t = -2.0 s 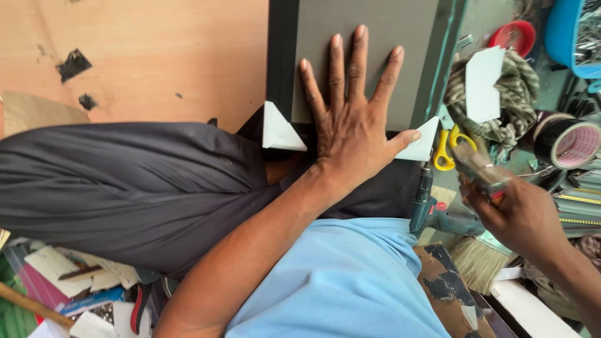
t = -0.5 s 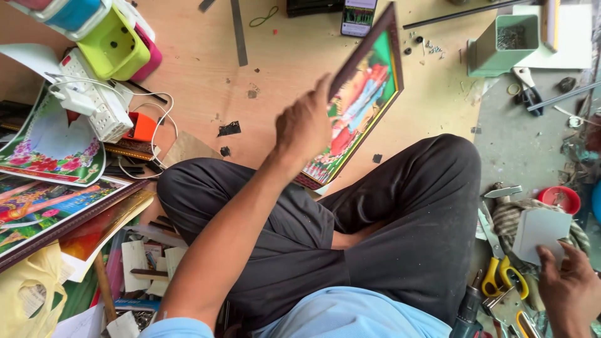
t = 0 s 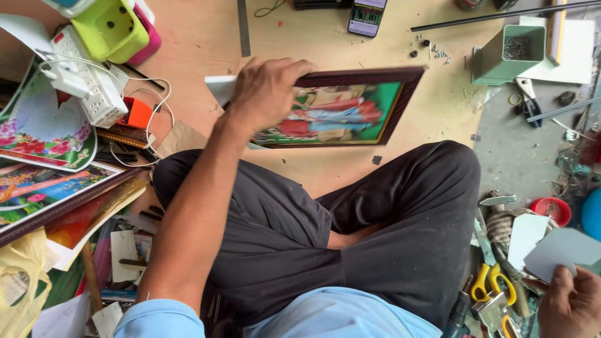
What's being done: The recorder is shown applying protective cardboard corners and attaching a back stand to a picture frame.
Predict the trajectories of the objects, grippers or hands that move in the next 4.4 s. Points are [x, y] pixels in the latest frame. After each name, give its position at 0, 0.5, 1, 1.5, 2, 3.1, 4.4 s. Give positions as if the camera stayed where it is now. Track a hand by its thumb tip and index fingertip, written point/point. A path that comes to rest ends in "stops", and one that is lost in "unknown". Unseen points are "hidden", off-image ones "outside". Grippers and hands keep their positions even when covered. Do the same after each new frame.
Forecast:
dark wooden picture frame: [324, 108] [291, 119] [282, 128] [279, 124] [277, 126] [282, 129] [286, 131]
white cardboard corner protector: [563, 255] [469, 174] [446, 171] [428, 111] [380, 110] [382, 117] [386, 119]
left hand: [289, 87]/[310, 67] [385, 125]/[357, 84] [395, 103]/[379, 106] [381, 115]/[354, 104] [374, 135]/[353, 98] [371, 124]/[346, 112] [373, 129]/[347, 121]
right hand: [567, 267]/[562, 261] [466, 193]/[475, 189] [449, 186]/[450, 187] [431, 126]/[430, 131] [388, 119]/[398, 121] [387, 119]/[396, 120] [386, 124]/[393, 119]

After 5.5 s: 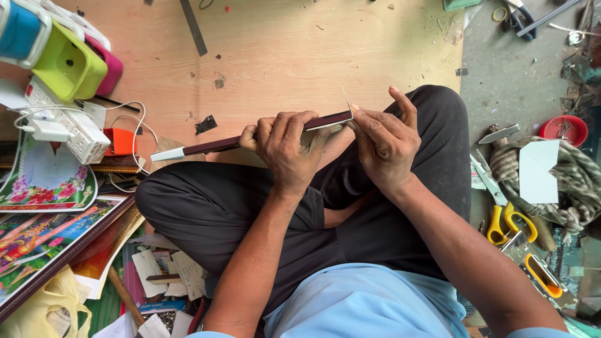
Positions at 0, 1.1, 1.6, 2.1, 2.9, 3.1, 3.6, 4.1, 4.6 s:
dark wooden picture frame: [255, 140] [239, 144] [242, 140] [239, 140] [238, 127] [236, 126] [235, 120] [238, 125] [239, 127]
white cardboard corner protector: [344, 118] [326, 123] [329, 120] [327, 107] [318, 84] [319, 81] [323, 85] [324, 93] [329, 97]
left hand: [335, 125]/[313, 117] [326, 130]/[305, 119] [326, 129]/[311, 115] [326, 108]/[313, 113] [323, 92]/[313, 87] [316, 92]/[311, 82] [319, 90]/[310, 74] [321, 101]/[315, 84] [319, 105]/[317, 90]
right hand: [349, 120]/[351, 110] [324, 128]/[320, 118] [326, 122]/[324, 109] [331, 121]/[331, 102] [332, 97]/[337, 83] [326, 92]/[332, 76] [319, 92]/[331, 78] [320, 101]/[328, 87] [327, 104]/[333, 92]

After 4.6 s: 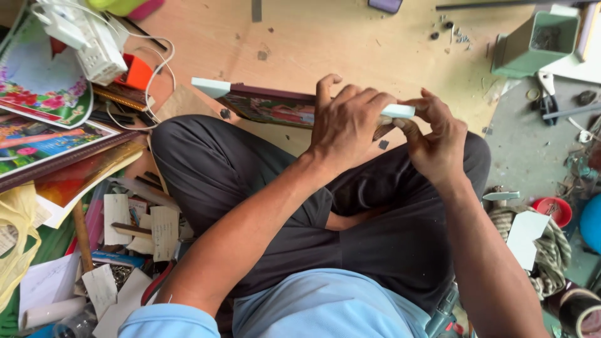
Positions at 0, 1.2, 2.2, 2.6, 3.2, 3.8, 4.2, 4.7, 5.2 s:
dark wooden picture frame: [299, 105] [419, 170] [404, 182] [404, 181] [396, 181] [422, 160] [434, 163] [397, 89] [339, 95]
white cardboard corner protector: [399, 111] [490, 251] [481, 254] [480, 254] [481, 250] [485, 248] [495, 246] [330, 73] [254, 67]
white cardboard corner protector: [526, 238] [526, 238] [526, 238] [526, 238] [526, 238] [526, 238] [526, 238] [536, 215] [549, 186]
chrome and orange staple gun: [484, 295] [484, 295] [530, 324] [515, 288] [508, 279] [512, 319] outside hidden hidden
left hand: [385, 114]/[392, 100] [490, 247]/[483, 234] [475, 248]/[483, 182] [475, 249]/[482, 181] [478, 249]/[484, 181] [482, 252]/[497, 195] [484, 235]/[516, 219] [349, 91]/[337, 77] [241, 58]/[257, 57]
right hand: [394, 117]/[407, 108] [500, 278]/[491, 262] outside [509, 318]/[523, 313] [495, 300]/[525, 309] [498, 335]/outside [511, 333]/[528, 323] unknown

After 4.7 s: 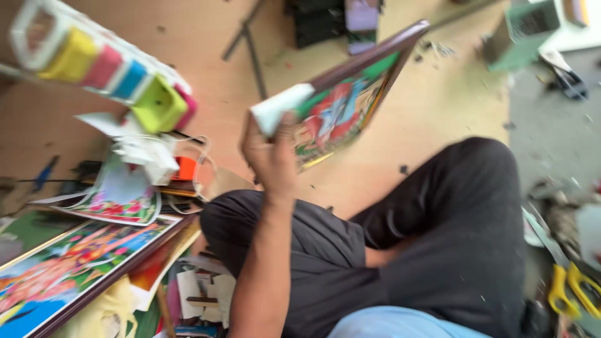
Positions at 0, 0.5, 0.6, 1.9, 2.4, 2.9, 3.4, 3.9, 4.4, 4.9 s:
dark wooden picture frame: [340, 105] [300, 122] [304, 125] [312, 127] [313, 123] [309, 126] [294, 143] [295, 148] [292, 153] [293, 162]
white cardboard corner protector: [280, 106] [223, 117] [225, 119] [226, 125] [226, 123] [227, 128] [225, 148] [225, 153] [225, 158] [218, 175]
white cardboard corner protector: [527, 197] [491, 158] [480, 147] [369, 112] [369, 116] [370, 118] [363, 138] [361, 148] [361, 154] [359, 172]
left hand: [298, 117]/[288, 108] [209, 112]/[225, 108] [212, 106]/[224, 107] [361, 118]/[329, 109] [362, 119]/[329, 108] [364, 126]/[330, 115] [353, 145]/[330, 132] [339, 153]/[331, 138] [332, 160]/[329, 142] [326, 168]/[330, 156]

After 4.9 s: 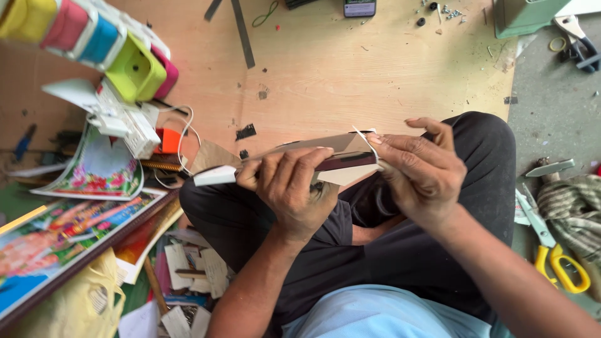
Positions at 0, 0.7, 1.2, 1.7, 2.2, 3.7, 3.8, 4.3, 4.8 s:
dark wooden picture frame: [291, 161] [285, 160] [272, 146] [293, 150] [279, 138] [434, 157] [432, 156] [435, 160] [438, 153]
white cardboard corner protector: [215, 177] [212, 169] [209, 153] [216, 148] [209, 131] [359, 217] [361, 225] [363, 223] [372, 225]
white cardboard corner protector: [362, 169] [360, 165] [354, 122] [351, 117] [346, 106] [497, 233] [495, 236] [491, 248] [500, 247]
chrome and orange staple gun: [594, 322] [594, 322] [594, 322] [594, 322] [594, 322] [594, 322] [594, 322] [594, 322] [557, 317]
left hand: [327, 166]/[329, 154] [352, 163]/[331, 148] [352, 128]/[337, 127] [351, 120]/[343, 116] [341, 107]/[328, 91] [476, 253]/[475, 242] [475, 258]/[475, 243] [489, 246]/[495, 195] [497, 245]/[495, 170]
right hand: [375, 158]/[374, 145] [361, 160]/[358, 141] [354, 137]/[364, 127] [355, 133]/[367, 117] [353, 112]/[363, 96] [501, 255]/[502, 260] [499, 255]/[498, 261] [569, 266]/outside outside/[578, 325]

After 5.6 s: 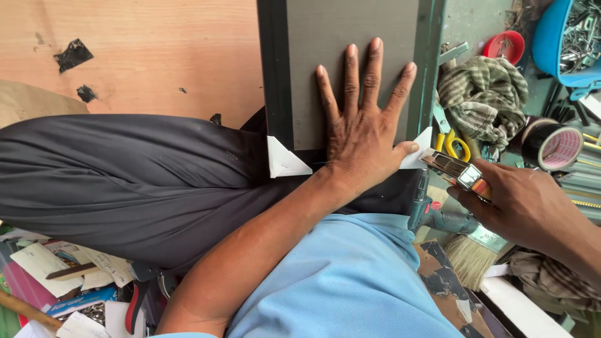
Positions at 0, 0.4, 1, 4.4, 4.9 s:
dark wooden picture frame: [349, 66] [350, 71] [351, 64] [407, 111] [407, 111]
white cardboard corner protector: [285, 161] [283, 161] [286, 162] [327, 199] [327, 199]
white cardboard corner protector: [419, 151] [416, 151] [418, 153] [450, 205] [450, 205]
right hand: [455, 194]/[476, 180] [443, 189]/[460, 170] [452, 194]/[469, 179] unknown

